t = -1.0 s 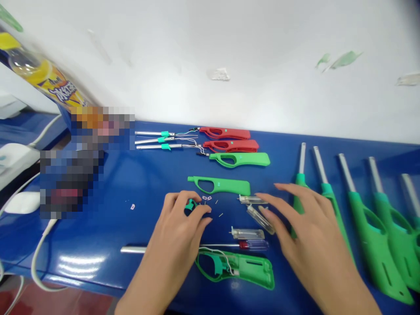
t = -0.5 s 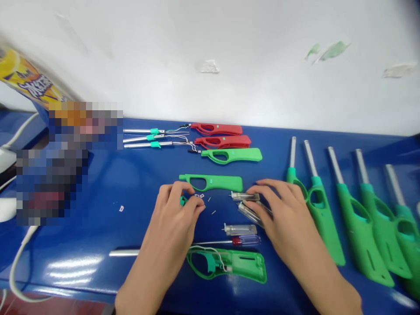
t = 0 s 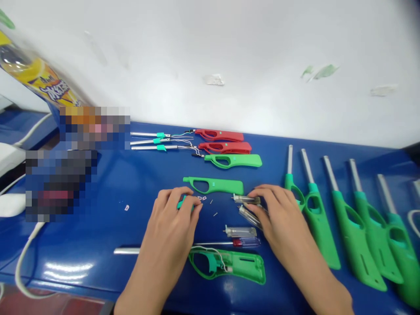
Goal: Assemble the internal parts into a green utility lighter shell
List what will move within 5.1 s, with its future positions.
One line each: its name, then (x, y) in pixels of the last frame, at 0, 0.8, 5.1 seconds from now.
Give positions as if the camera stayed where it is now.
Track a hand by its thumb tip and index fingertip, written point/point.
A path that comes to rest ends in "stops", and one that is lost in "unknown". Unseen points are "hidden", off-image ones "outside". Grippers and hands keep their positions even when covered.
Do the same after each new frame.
open green lighter shell with metal barrel: (226, 264) (226, 264) (238, 262)
left hand: (197, 204)/(200, 206) (191, 213)/(197, 214) (214, 258)/(227, 253)

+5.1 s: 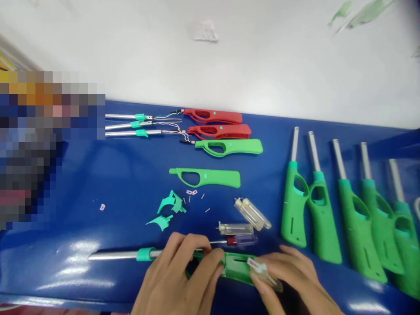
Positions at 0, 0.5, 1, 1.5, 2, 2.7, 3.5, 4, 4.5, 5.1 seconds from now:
open green lighter shell with metal barrel: (230, 266) (226, 264) (225, 264) (224, 263) (223, 264) (225, 264) (227, 266) (226, 264) (221, 270) (224, 272)
clear fuel canister: hidden (242, 269) (240, 269) (241, 270) (238, 270) (238, 278) (241, 279) (241, 282) (239, 275) (249, 276)
left hand: (204, 261)/(218, 253) (191, 258)/(216, 256) (188, 262)/(219, 253) (187, 260)/(217, 255) (194, 266)/(218, 258) (202, 268)/(220, 264) (195, 269)/(222, 265) (194, 268)/(218, 270) (182, 270)/(210, 266) (186, 266)/(205, 257)

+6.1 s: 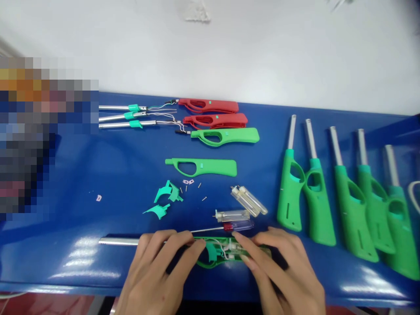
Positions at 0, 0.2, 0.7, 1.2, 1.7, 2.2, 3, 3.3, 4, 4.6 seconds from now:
left hand: (177, 254)/(202, 244) (176, 253)/(203, 245) (173, 253)/(199, 246) (171, 254)/(200, 246) (170, 254)/(199, 245) (171, 252)/(200, 246) (171, 254)/(199, 246) (171, 252)/(202, 245) (173, 251)/(200, 245) (191, 259)/(209, 247)
right hand: (254, 253)/(239, 236) (257, 253)/(239, 236) (252, 253)/(233, 242) (263, 266)/(235, 253) (271, 259)/(234, 249) (265, 256)/(234, 248) (265, 257)/(233, 251) (260, 258)/(237, 250) (266, 256)/(236, 245) (266, 258)/(231, 239)

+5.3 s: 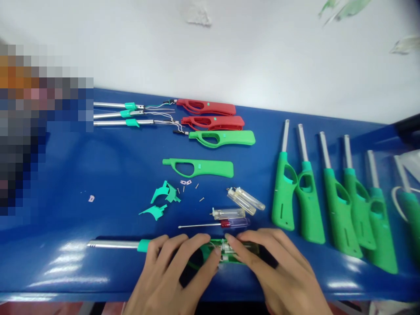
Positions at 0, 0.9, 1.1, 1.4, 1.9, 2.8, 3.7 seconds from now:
open green lighter shell with metal barrel: (222, 250) (213, 254) (214, 254) (215, 253) (216, 253) (214, 254) (210, 261)
clear fuel canister: (245, 248) (235, 251) (238, 249) (238, 250) (239, 250) (234, 249) (234, 249)
green lighter cover half: (199, 167) (199, 167) (199, 167) (199, 167) (199, 167) (199, 167) (191, 170)
left hand: (193, 263)/(217, 255) (155, 249)/(174, 245) (151, 249)/(175, 243) (144, 250)/(176, 243) (146, 256)/(178, 242) (172, 248)/(181, 239) (153, 255)/(160, 246)
right hand: (261, 255)/(227, 238) (239, 269)/(229, 248) (230, 263)/(218, 253) (231, 260)/(218, 248) (228, 260)/(217, 246) (244, 234)/(221, 220) (249, 191)/(195, 164)

